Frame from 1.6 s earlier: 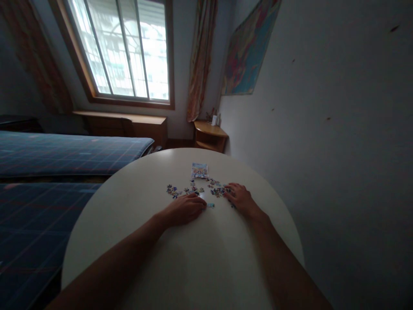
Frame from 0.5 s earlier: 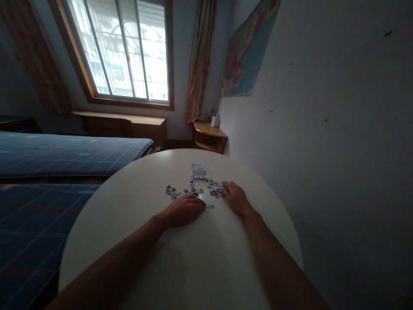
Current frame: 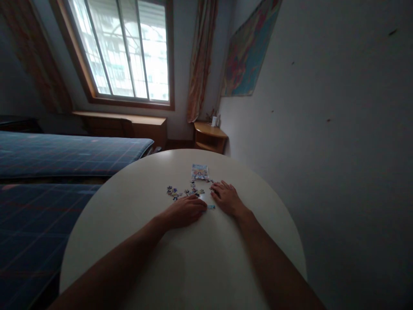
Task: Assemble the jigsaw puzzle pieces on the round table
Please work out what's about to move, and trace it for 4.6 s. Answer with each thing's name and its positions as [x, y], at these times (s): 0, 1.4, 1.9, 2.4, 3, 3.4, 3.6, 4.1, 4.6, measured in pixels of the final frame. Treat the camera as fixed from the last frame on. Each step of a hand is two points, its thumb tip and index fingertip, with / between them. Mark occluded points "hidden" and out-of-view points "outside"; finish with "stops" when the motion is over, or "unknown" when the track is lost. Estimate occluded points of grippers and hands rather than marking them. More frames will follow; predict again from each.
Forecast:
light blue puzzle piece: hidden [170, 188] [162, 186] [162, 186] [161, 188] stops
left hand: [202, 213]/[209, 212] [168, 187]/[170, 187] [160, 186]/[163, 184] [161, 191]/[163, 185] [169, 193]/[171, 189] [185, 200]/[187, 198] [180, 198]/[183, 201] [184, 199]/[187, 199] [188, 200]/[194, 201]
right hand: [212, 193]/[211, 187] [226, 189]/[226, 185] [227, 191]/[225, 189] [229, 192]/[229, 187] [227, 193]/[228, 188] [225, 194]/[227, 188] [228, 193]/[227, 188] [230, 193]/[227, 187] [224, 196]/[227, 188]

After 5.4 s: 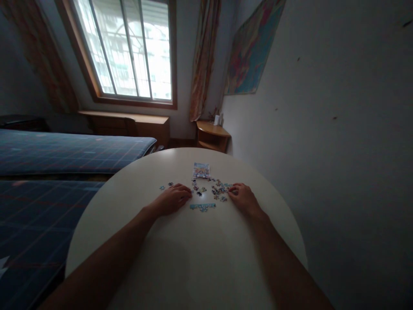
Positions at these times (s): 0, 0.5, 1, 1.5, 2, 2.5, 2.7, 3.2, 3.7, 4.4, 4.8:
blue puzzle piece: hidden hidden hidden hidden hidden [232, 189] [233, 188] [232, 185] [212, 187] [202, 195] [208, 203]
left hand: [188, 198]/[193, 199] [187, 197]/[192, 199] [188, 198]/[192, 199] [188, 198]/[192, 199] [188, 198]/[192, 199] [187, 198]/[192, 199] [188, 198]/[192, 200] [188, 198]/[192, 199] [190, 195]/[194, 195] [199, 196]/[199, 201] [202, 201]/[204, 201]
right hand: [230, 193]/[229, 192] [238, 192]/[237, 190] [238, 189]/[232, 184] [240, 189]/[241, 186] [234, 188]/[237, 188] [233, 188]/[235, 187] [232, 188]/[234, 188] [233, 188]/[232, 183] [212, 190]/[211, 185] [203, 199]/[203, 196] [208, 204]/[208, 203]

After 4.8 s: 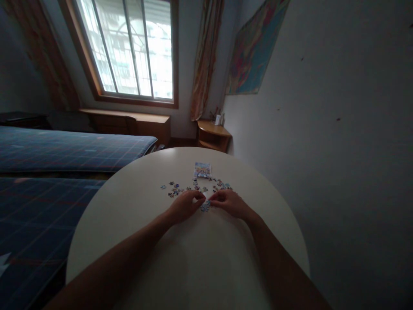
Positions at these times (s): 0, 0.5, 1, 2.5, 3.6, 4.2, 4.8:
blue puzzle piece: hidden hidden hidden [239, 191] [222, 190] [205, 203] [203, 207]
left hand: [203, 200]/[205, 201] [202, 210]/[207, 209] [203, 210]/[207, 208] [203, 214]/[208, 209] [198, 207]/[201, 206] [197, 209]/[201, 208] [196, 209]/[200, 209]
right hand: [209, 203]/[209, 203] [212, 208]/[211, 209] [215, 204]/[213, 205] [240, 189]/[241, 190] [223, 191]/[220, 190] [207, 204]/[205, 205] [206, 208]/[202, 208]

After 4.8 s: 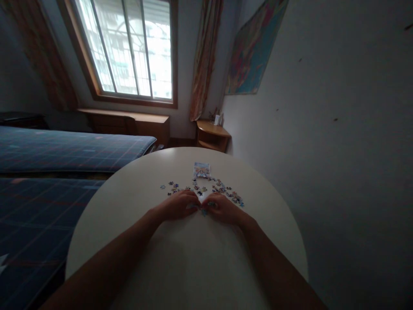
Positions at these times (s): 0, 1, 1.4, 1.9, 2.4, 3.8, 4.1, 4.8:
blue puzzle piece: hidden hidden hidden hidden hidden [238, 191] [236, 190] [203, 197]
left hand: [195, 209]/[200, 208] [197, 209]/[200, 210] [197, 209]/[200, 210] [200, 211]/[203, 211] [201, 215]/[204, 214] [200, 214]/[204, 213] [200, 214]/[204, 213] [201, 197]/[200, 200]
right hand: [206, 207]/[201, 208] [206, 215]/[202, 212] [209, 213]/[205, 210] [237, 191]/[231, 184] [228, 190]/[224, 185] [239, 192]/[240, 191] [236, 192]/[236, 188] [204, 198]/[204, 198]

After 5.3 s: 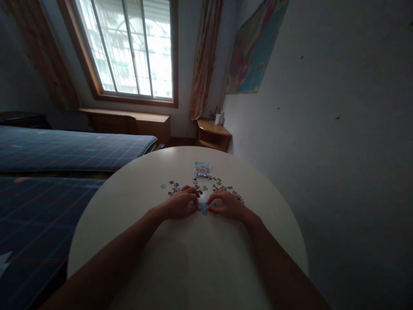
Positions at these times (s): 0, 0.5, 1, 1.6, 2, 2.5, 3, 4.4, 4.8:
blue puzzle piece: [206, 205] [205, 207] [203, 210] [201, 209] stops
blue patterned puzzle piece: hidden hidden hidden hidden [188, 195] [188, 195] [188, 195] [189, 193] [200, 195]
left hand: [196, 207]/[196, 209] [195, 209]/[196, 210] [196, 209]/[196, 210] [198, 210]/[197, 209] [181, 189]/[182, 187] [168, 185]/[172, 182] [183, 187]/[186, 183] [187, 195]/[189, 195] [200, 196]/[198, 197]
right hand: [209, 209]/[208, 205] [207, 213]/[205, 209] [207, 213]/[204, 211] [203, 210]/[203, 208] [213, 196]/[211, 193] [216, 194]/[217, 186] [218, 190]/[215, 186] [207, 197]/[204, 195] [203, 198]/[201, 197]

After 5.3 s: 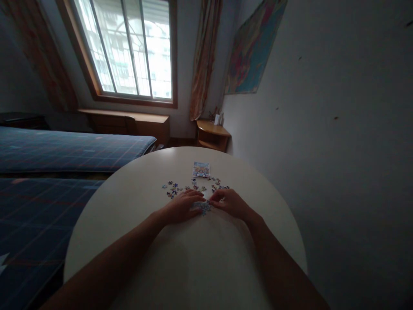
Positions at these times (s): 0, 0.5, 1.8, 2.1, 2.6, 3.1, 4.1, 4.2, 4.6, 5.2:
blue patterned puzzle piece: [208, 202] [207, 208] [207, 208] [207, 209] stops
left hand: [201, 212]/[207, 202] [201, 212]/[206, 208] [202, 213]/[206, 208] [202, 213]/[206, 208] [192, 195]/[197, 195] [180, 190]/[181, 190] [186, 194]/[189, 193] [185, 195]/[188, 194] stops
right hand: [210, 203]/[210, 203] [211, 212]/[208, 212] [208, 207]/[208, 207] [207, 211]/[206, 198] [208, 207]/[207, 197] [212, 201]/[210, 196] [210, 202]/[207, 198] [211, 202]/[208, 198] [212, 201]/[209, 197] [208, 197]/[203, 188]

